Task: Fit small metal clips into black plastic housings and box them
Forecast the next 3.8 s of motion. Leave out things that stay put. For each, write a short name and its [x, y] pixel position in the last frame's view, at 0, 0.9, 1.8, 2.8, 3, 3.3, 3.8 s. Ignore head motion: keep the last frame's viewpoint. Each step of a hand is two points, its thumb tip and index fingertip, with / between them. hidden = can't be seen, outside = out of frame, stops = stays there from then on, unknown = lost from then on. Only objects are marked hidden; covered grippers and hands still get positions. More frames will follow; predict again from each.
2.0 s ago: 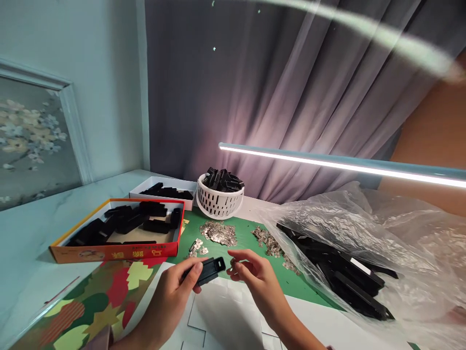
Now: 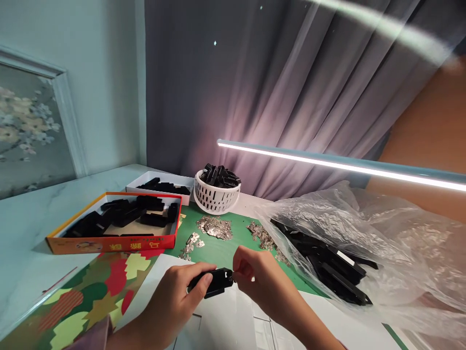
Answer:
black plastic housing: [214, 282] [214, 283] [215, 271] [225, 278] [222, 281] [223, 280] [223, 284]
left hand: [213, 273]/[223, 267] [214, 277]/[222, 270] [214, 279]/[220, 257] [208, 275]/[221, 250] [210, 274]/[222, 257] [209, 275]/[223, 255] [211, 277]/[226, 261]
right hand: [241, 275]/[236, 277] [241, 278]/[235, 280] [229, 248]/[222, 258] [219, 261]/[217, 269] [214, 267]/[211, 271] [213, 265]/[215, 274] [212, 268]/[214, 278]

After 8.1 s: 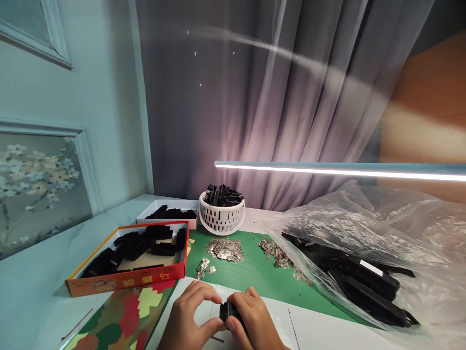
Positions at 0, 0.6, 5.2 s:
right hand: [233, 320]/[228, 315] [233, 308]/[230, 318] [316, 236]/[308, 235]

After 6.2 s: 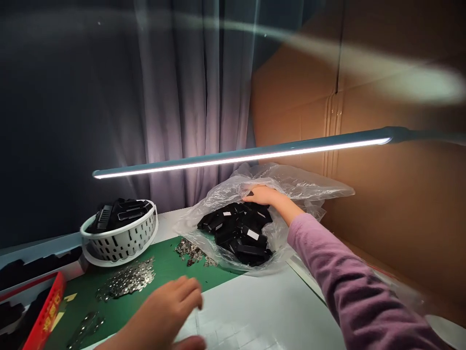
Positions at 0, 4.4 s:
left hand: [201, 340]/[199, 317] outside
right hand: [244, 190]/[244, 188] [153, 308]/[156, 301]

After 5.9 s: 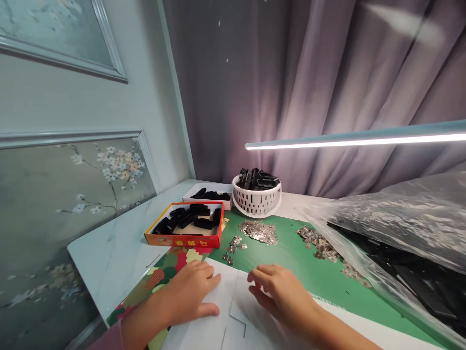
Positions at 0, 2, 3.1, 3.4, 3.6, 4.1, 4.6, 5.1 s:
black plastic housing: hidden hidden [279, 314] [275, 321] [275, 324] [281, 315] [285, 312] [285, 312]
left hand: [219, 316]/[219, 289] [183, 214]/[183, 208] [229, 305]/[231, 291] [225, 296]/[224, 302] [224, 289]/[229, 296] [227, 302]/[238, 290] [231, 273]/[241, 275] [239, 277]/[239, 267]
right hand: [254, 284]/[249, 287] [234, 310]/[235, 286] [289, 322]/[281, 302] [285, 327]/[278, 309] [284, 328]/[277, 309] [295, 326]/[281, 296] [294, 324]/[288, 292] [295, 322]/[290, 293]

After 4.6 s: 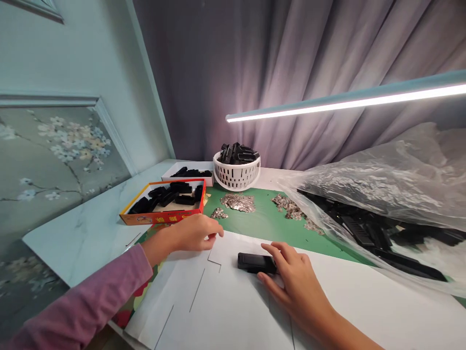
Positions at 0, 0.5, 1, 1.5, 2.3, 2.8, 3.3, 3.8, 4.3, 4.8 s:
flat rectangular metal plate: hidden hidden hidden hidden [223, 244] [226, 245] [225, 228] [242, 241] [264, 258] [268, 259]
left hand: [213, 239]/[222, 239] [220, 242]/[220, 234] [221, 238]/[224, 225] [223, 217]/[239, 208] [221, 251]/[231, 233] [224, 254]/[237, 227] [233, 226]/[242, 201] [224, 216]/[231, 212] [252, 265]/[264, 265] [247, 267]/[252, 256]
right hand: [265, 269]/[262, 247] [266, 267]/[264, 247] [265, 266]/[263, 248] [266, 265]/[264, 248] [264, 261]/[266, 247] [262, 266]/[263, 252] [263, 263]/[261, 251] [264, 263]/[261, 251] [274, 260]/[273, 267] [274, 254]/[282, 271]

